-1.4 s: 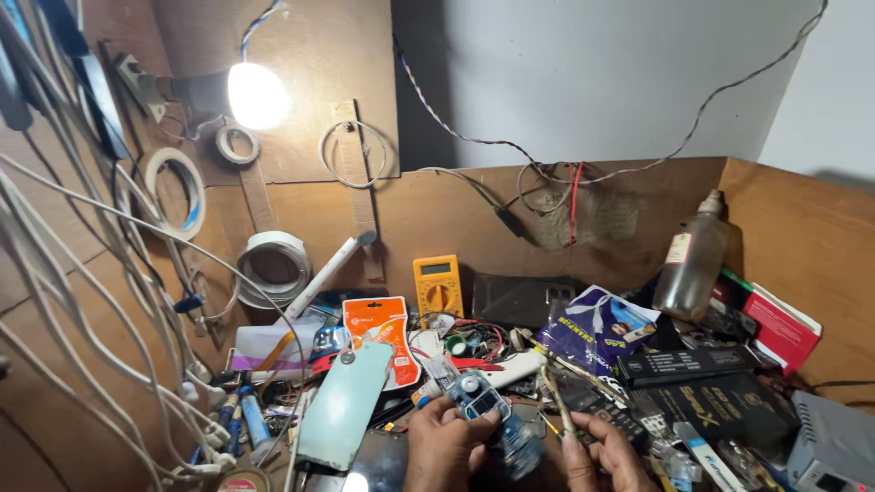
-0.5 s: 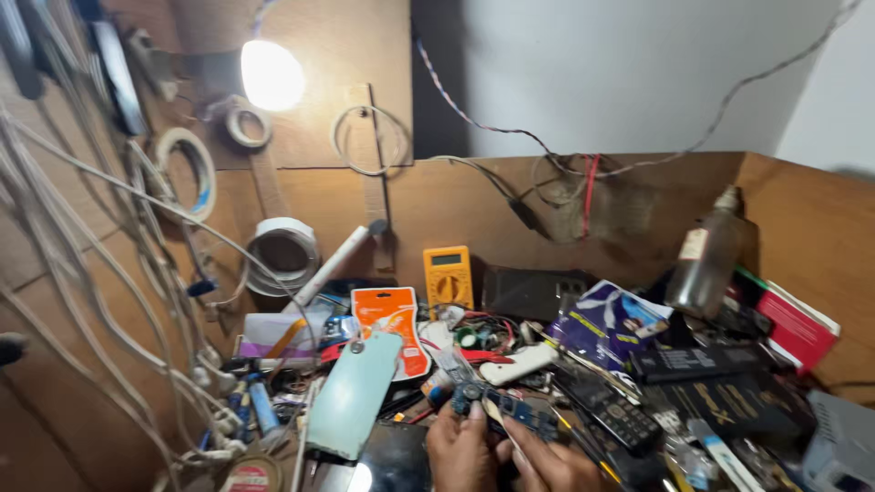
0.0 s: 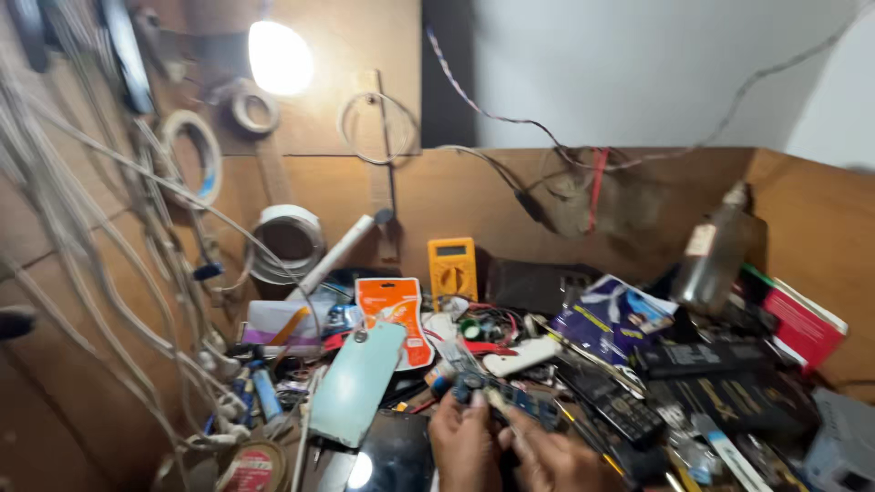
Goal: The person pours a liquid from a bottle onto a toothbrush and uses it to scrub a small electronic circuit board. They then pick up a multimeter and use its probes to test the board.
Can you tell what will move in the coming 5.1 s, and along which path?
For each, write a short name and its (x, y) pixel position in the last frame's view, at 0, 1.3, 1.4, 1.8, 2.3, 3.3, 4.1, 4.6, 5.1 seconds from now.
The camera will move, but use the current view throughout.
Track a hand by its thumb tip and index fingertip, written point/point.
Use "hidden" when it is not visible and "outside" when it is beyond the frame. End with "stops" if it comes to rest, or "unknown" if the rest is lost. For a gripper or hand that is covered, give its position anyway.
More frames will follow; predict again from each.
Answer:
toothbrush: (520, 436) (537, 432) (543, 418) (540, 408) (545, 428) (576, 404) (560, 416) (562, 381) (556, 387)
left hand: (481, 387)/(486, 377) (475, 389)/(480, 377) (475, 389)/(480, 377) (474, 387)/(481, 376) (468, 383)/(473, 370) (466, 382)/(467, 369) (490, 380)/(485, 372) (487, 380)/(482, 368) (486, 381)/(478, 369)
right hand: (524, 410)/(516, 383) (540, 422)/(532, 388) (541, 423)/(535, 384) (539, 424)/(531, 388) (546, 448)/(529, 401) (572, 416)/(572, 379) (561, 432)/(552, 394) (562, 396)/(561, 362) (547, 406)/(542, 373)

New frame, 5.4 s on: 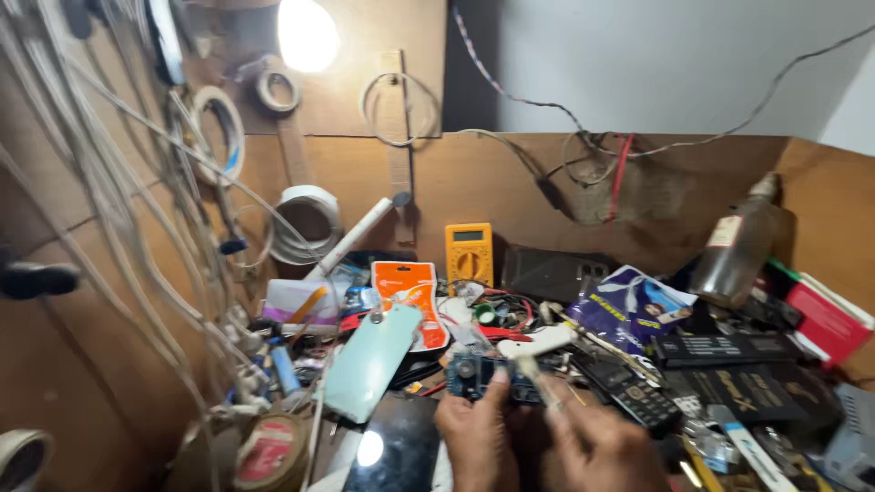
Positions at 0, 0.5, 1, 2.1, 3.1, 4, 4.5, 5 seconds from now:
small blue circuit board: (506, 381) (508, 376) (570, 401) (554, 424) (542, 426) (546, 430) (547, 428) (540, 422)
toothbrush: (551, 400) (588, 374) (618, 331) (605, 354) (594, 389) (593, 403) (614, 410) (611, 394)
left hand: (499, 370)/(491, 356) (504, 366)/(498, 350) (547, 381)/(542, 368) (547, 397)/(548, 387) (535, 398)/(552, 386) (538, 399)/(553, 389) (537, 396)/(553, 384) (537, 396)/(544, 383)
right hand: (561, 403)/(557, 365) (580, 389)/(581, 401) (586, 354)/(599, 343) (598, 360)/(585, 365) (608, 410)/(583, 376) (603, 423)/(586, 390) (611, 417)/(597, 379) (611, 408)/(603, 375)

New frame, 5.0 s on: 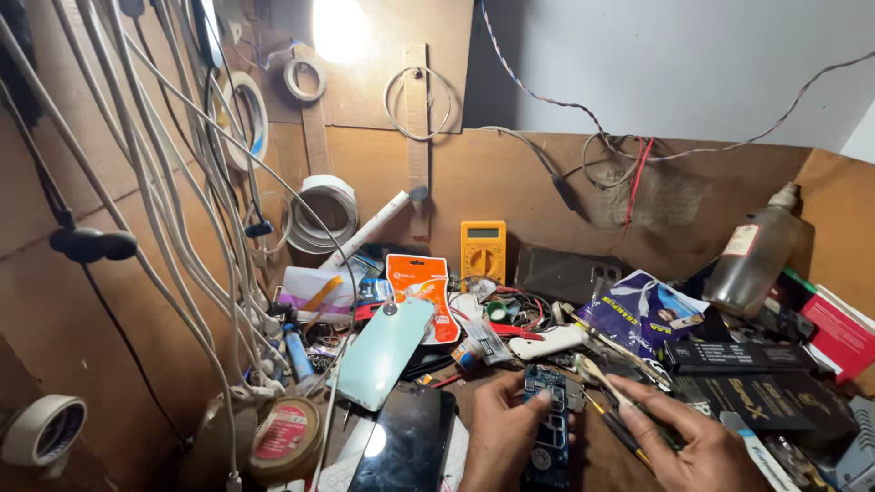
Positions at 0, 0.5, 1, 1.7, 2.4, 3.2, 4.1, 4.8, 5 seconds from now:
toothbrush: (622, 400) (596, 402) (590, 405) (604, 416) (594, 438) (590, 432) (576, 438) (587, 432) (585, 432)
left hand: (548, 399)/(554, 386) (547, 412)/(548, 378) (546, 412)/(551, 387) (546, 417)/(554, 401) (544, 423)/(551, 405) (537, 419)/(545, 396) stops
right hand: (622, 414)/(615, 381) (596, 416)/(577, 382) (593, 418)/(576, 380) (615, 438)/(593, 403) (598, 448)/(585, 414) (591, 449)/(582, 414) (586, 444)/(580, 410) (580, 443)/(575, 408) (578, 446)/(569, 408)

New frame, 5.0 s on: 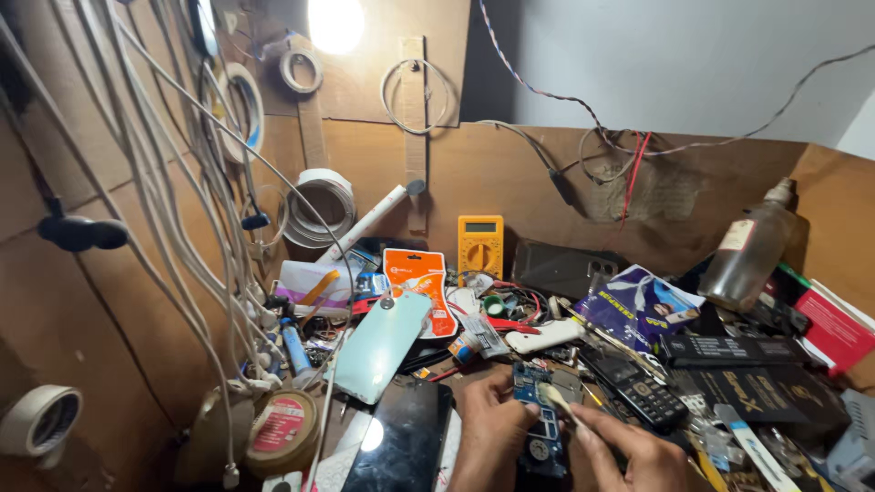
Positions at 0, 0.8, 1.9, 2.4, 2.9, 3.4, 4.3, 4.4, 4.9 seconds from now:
small blue circuit board: (540, 421) (539, 420) (532, 412) (533, 415) (536, 416) (533, 405) (562, 377) (577, 383) (569, 364)
toothbrush: (581, 424) (576, 431) (580, 417) (566, 415) (586, 410) (595, 393) (643, 359) (646, 356) (637, 373)
left hand: (533, 411)/(542, 390) (532, 407)/(541, 381) (527, 404)/(533, 370) (527, 404)/(534, 370) (524, 402)/(533, 369) (525, 396)/(532, 366) (561, 408)/(546, 362) (564, 413)/(564, 379) (547, 370)/(532, 325)
right hand: (574, 437)/(565, 400) (579, 441)/(574, 414) (580, 427)/(579, 393) (560, 422)/(554, 386) (583, 423)/(578, 386) (597, 406)/(602, 398) (628, 377)/(630, 397) (635, 371)/(633, 390) (608, 380)/(611, 389)

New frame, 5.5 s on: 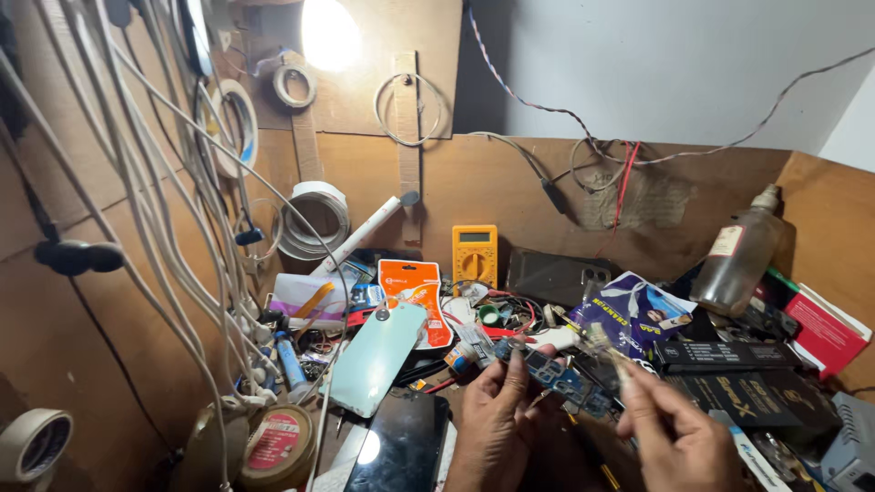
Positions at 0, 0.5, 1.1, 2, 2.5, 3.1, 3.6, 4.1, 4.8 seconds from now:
small blue circuit board: (551, 376) (535, 372) stops
toothbrush: (622, 372) (559, 402) (572, 397) (562, 415) (579, 409) (578, 417) (569, 408) (558, 403) (560, 405)
left hand: (512, 356)/(535, 348) (513, 365)/(530, 353) (517, 371)/(533, 362) stops
right hand: (630, 387)/(629, 370) (564, 403)/(558, 363) (567, 402)/(563, 372) (573, 417)/(571, 383) (580, 418)/(575, 384) (577, 417)/(576, 386) (572, 408)/(571, 376) (562, 397)/(563, 366) (566, 404)/(564, 372)

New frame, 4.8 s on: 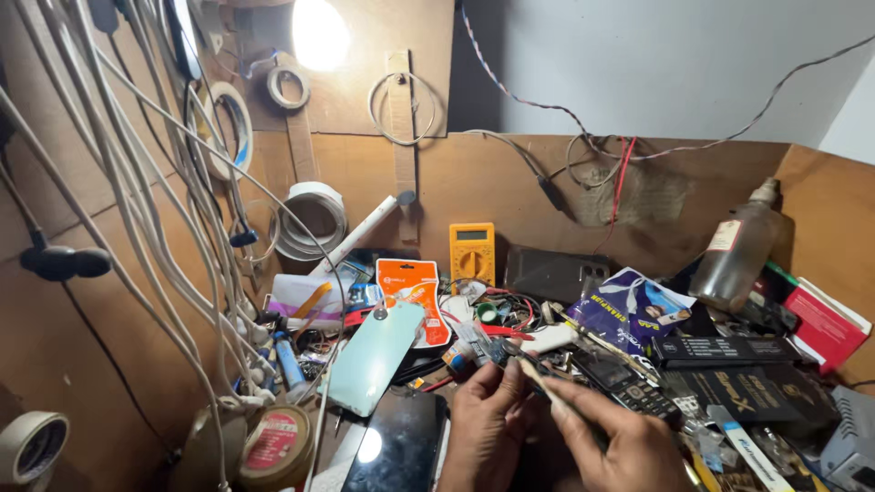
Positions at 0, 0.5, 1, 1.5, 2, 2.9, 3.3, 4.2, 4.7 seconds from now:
toothbrush: (555, 399) (564, 403) (570, 401) (568, 396) (567, 378) (574, 390) (568, 402) (562, 377) (549, 389)
right hand: (561, 397)/(559, 366) (569, 407)/(563, 377) (571, 403)/(565, 372) (565, 406)/(562, 378) (559, 391)/(559, 362) (572, 402)/(571, 376) (575, 403)/(574, 375) (559, 390)/(558, 366) (554, 389)/(551, 360)

